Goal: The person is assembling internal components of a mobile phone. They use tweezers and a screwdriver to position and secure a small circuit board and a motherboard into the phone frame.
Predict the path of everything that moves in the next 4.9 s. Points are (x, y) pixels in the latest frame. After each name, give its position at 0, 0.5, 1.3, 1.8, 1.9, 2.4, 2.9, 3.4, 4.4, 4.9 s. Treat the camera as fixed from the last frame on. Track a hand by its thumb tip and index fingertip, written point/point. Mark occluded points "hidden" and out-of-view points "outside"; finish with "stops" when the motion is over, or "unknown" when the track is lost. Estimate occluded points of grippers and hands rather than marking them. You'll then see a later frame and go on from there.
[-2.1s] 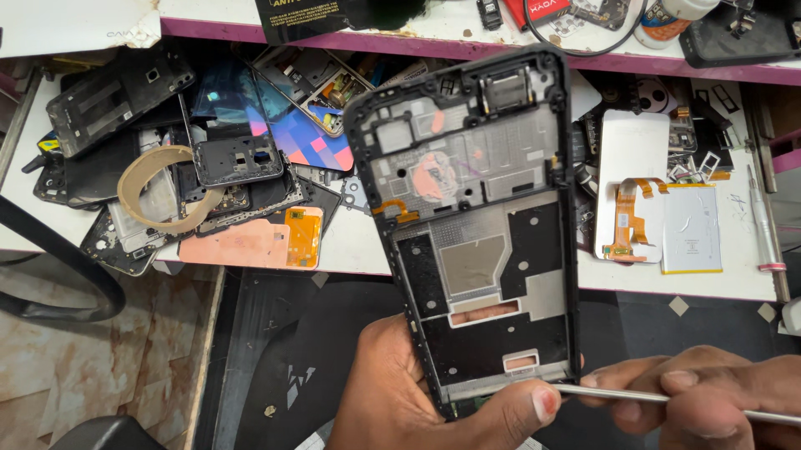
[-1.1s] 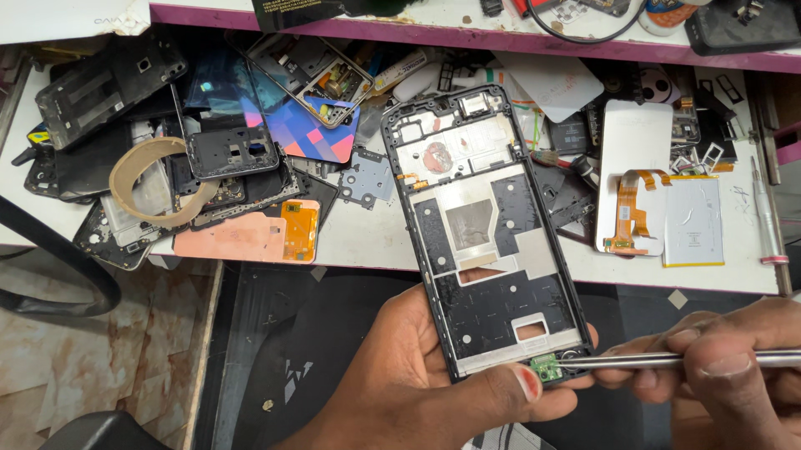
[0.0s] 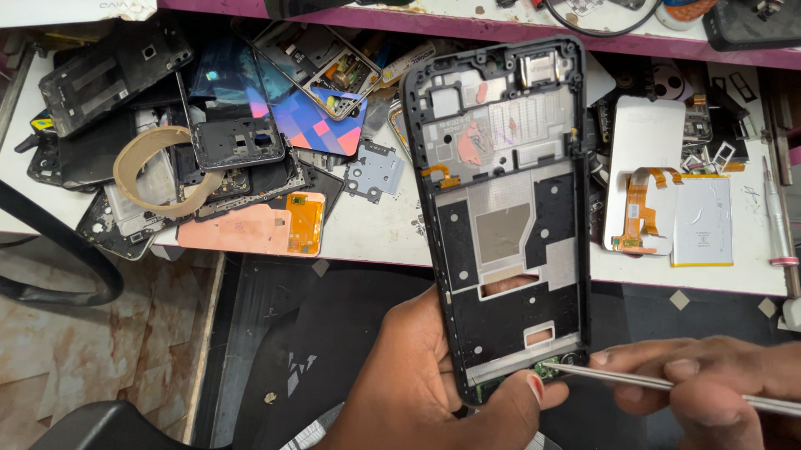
black phone mid-frame: (503, 228) (534, 230) (499, 233) (504, 234) (502, 235) (514, 236) (534, 236) (525, 237) (512, 243) (521, 266)
metal tweezers: (676, 387) (646, 407) (678, 388) (675, 400) (675, 391) (653, 406) (639, 408) (618, 407) (654, 400) (640, 411)
left hand: (530, 379)/(538, 279) (526, 367)/(538, 279) (523, 371)/(549, 289) (531, 373)/(552, 296) (531, 378)/(549, 294) (538, 382)/(556, 291) (541, 398)/(572, 285) (546, 392)/(567, 279) (509, 373)/(544, 277) (507, 328)/(556, 301)
right hand: (702, 376)/(674, 354) (687, 388)/(644, 398) (686, 356)/(644, 389) (654, 362)/(626, 374) (679, 351)/(657, 358) (666, 384)/(642, 404) (652, 393)/(617, 396) (624, 393)/(599, 381) (677, 379)/(642, 377) (661, 383)/(625, 398)

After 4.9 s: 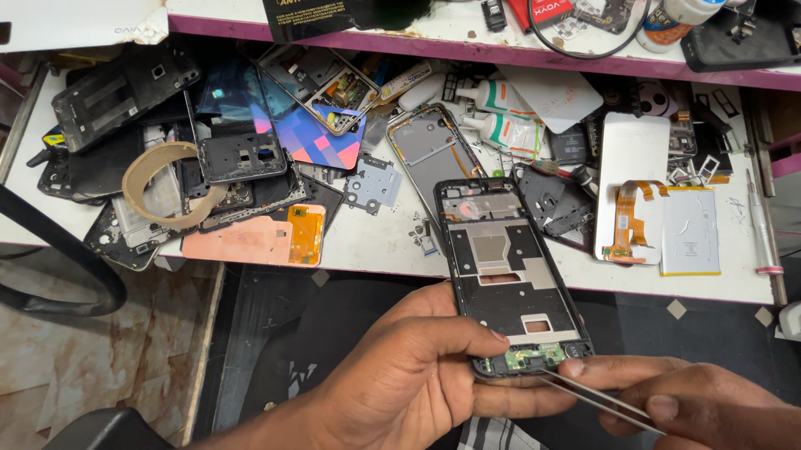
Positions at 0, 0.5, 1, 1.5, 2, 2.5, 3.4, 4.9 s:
black phone mid-frame: (509, 273) (504, 255) (502, 274) (486, 284) (472, 283) (476, 297) (470, 299) (482, 297)
metal tweezers: (632, 415) (739, 386) outside (762, 225) (755, 219) stops
phone display panel with orange flex cable: (632, 188) (632, 188) (632, 188) (632, 188) (632, 188) (632, 188) (653, 191) (662, 186)
left hand: (497, 330)/(543, 305) (492, 347)/(523, 277) (466, 379)/(514, 258) (487, 343)/(503, 268) (475, 294)/(489, 246) (479, 321)/(499, 267) (405, 240)/(497, 246) (483, 307)/(514, 276)
right hand: (653, 388)/(619, 405) (787, 348)/(741, 350) (769, 208)/(757, 210) (745, 254)/(782, 226) (739, 220)/(769, 206) (671, 281)/(678, 277) (600, 227)/(702, 189) (708, 230)/(640, 183)

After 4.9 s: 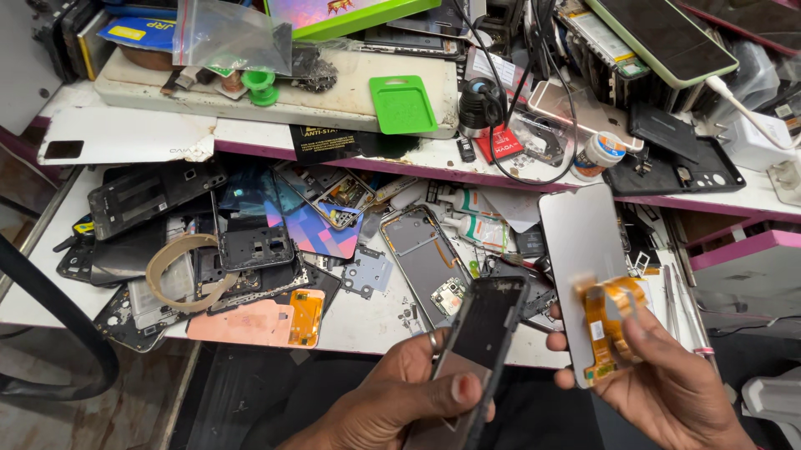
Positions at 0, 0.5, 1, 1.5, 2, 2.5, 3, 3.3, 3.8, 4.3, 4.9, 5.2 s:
black phone mid-frame: (469, 369) (448, 363) (444, 361) (440, 369) (437, 373) (441, 376) (450, 384) (436, 369) (457, 369) (442, 373) (452, 381) (440, 378)
phone display panel with orange flex cable: (591, 285) (604, 304) (521, 327) (533, 327) (525, 351) (573, 332) (610, 330) (555, 340) (552, 337) (538, 344) (541, 346) (517, 362)
left hand: (472, 375)/(493, 352) (447, 325)/(480, 322) (404, 307)/(477, 330) (430, 320)/(478, 328) (469, 361)/(483, 344) (439, 325)/(465, 325) (457, 344)/(482, 354) (472, 364)/(477, 345) (496, 400)/(484, 357) (457, 347)/(488, 342) (450, 344)/(483, 348) (437, 334)/(470, 327)
right hand: (630, 316)/(582, 278) (657, 309)/(588, 271) (543, 396)/(545, 323) (547, 381)/(559, 315) (531, 407)/(552, 322) (587, 387)/(603, 315) (576, 361)/(608, 313) (556, 403)/(582, 315) (582, 383)/(558, 334) (565, 415)/(536, 341) (533, 416)/(541, 341) (521, 421)/(529, 347)

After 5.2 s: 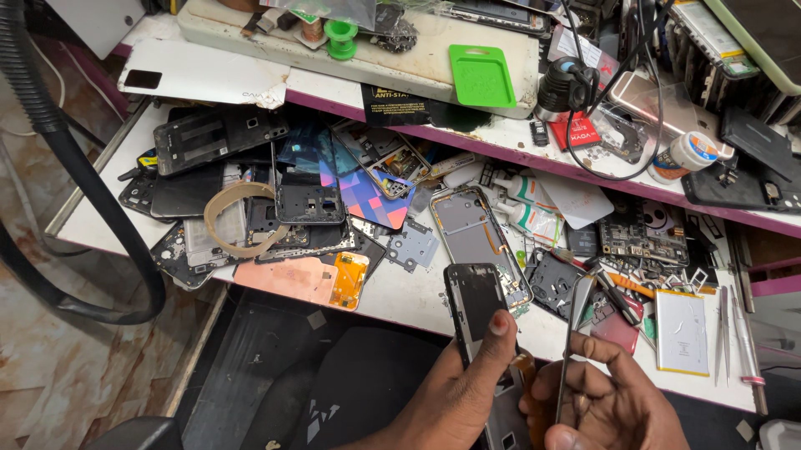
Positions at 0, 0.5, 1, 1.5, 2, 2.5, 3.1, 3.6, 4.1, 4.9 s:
black phone mid-frame: (488, 359) (480, 351) (486, 351) (495, 352) (512, 360) (524, 364) (519, 359) (523, 362) (525, 370) (530, 370)
phone display panel with orange flex cable: (569, 356) (559, 367) (557, 370) (561, 372) (576, 364) (626, 348) (592, 352) (572, 354) (541, 365) (546, 362)
left hand: (500, 314)/(519, 314) (487, 303)/(517, 336) (468, 288)/(514, 312) (455, 290)/(501, 302) (494, 316)/(537, 363) (501, 329)/(539, 358) (498, 322)/(528, 346) (512, 335)/(527, 343) (525, 348)/(539, 355) (523, 351)/(561, 369)
right hand: (556, 416)/(569, 344) (559, 435)/(556, 359) (561, 445)/(553, 365) (577, 417)/(563, 354) (587, 423)/(558, 356) (623, 399)/(599, 332) (591, 405)/(581, 343) (566, 413)/(572, 343) (543, 433)/(549, 350) (566, 429)/(564, 351)

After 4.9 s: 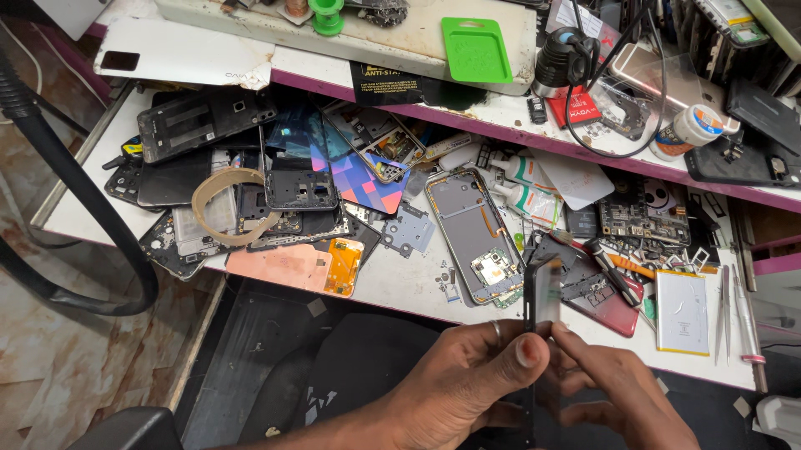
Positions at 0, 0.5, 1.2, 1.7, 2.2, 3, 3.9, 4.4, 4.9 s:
black phone mid-frame: (529, 360) (569, 363) (542, 362) (604, 334) (544, 331) (560, 352) (503, 337) stops
phone display panel with orange flex cable: (547, 350) (575, 355) (546, 354) hidden hidden hidden hidden hidden hidden
left hand: (522, 341)/(562, 358) (518, 402)/(583, 388) (522, 371)/(568, 357) (498, 291)/(536, 320) (508, 313)/(522, 330) (534, 356)/(539, 356) (501, 326)/(512, 326) (499, 324)/(506, 323) (499, 321)/(504, 318)

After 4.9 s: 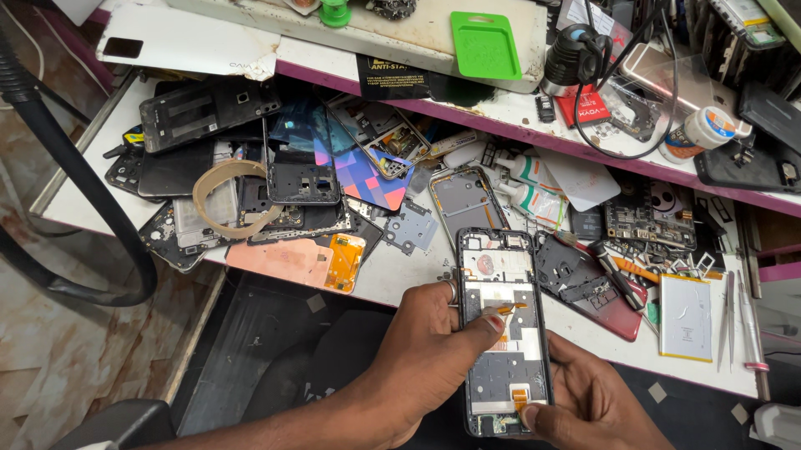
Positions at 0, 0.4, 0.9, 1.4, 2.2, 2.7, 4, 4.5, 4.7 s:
black phone mid-frame: (504, 331) (504, 329) (501, 314) (497, 285) (579, 398) (609, 427) (635, 448) outside (600, 430)
left hand: (502, 316)/(507, 313) (500, 315)/(510, 313) (498, 305)/(511, 295) (501, 298)/(500, 273) (556, 418)/(545, 399) (524, 420)/(529, 424) (547, 444)/(535, 428) (544, 446)/(528, 422) (544, 439)/(523, 413)
right hand: (530, 418)/(509, 329) (530, 414)/(519, 326) (537, 393)/(535, 319) (574, 363)/(563, 312) (597, 361)/(586, 340) (597, 421)/(607, 387) outside/(632, 414) outside/(635, 429) (583, 427)/(597, 394)

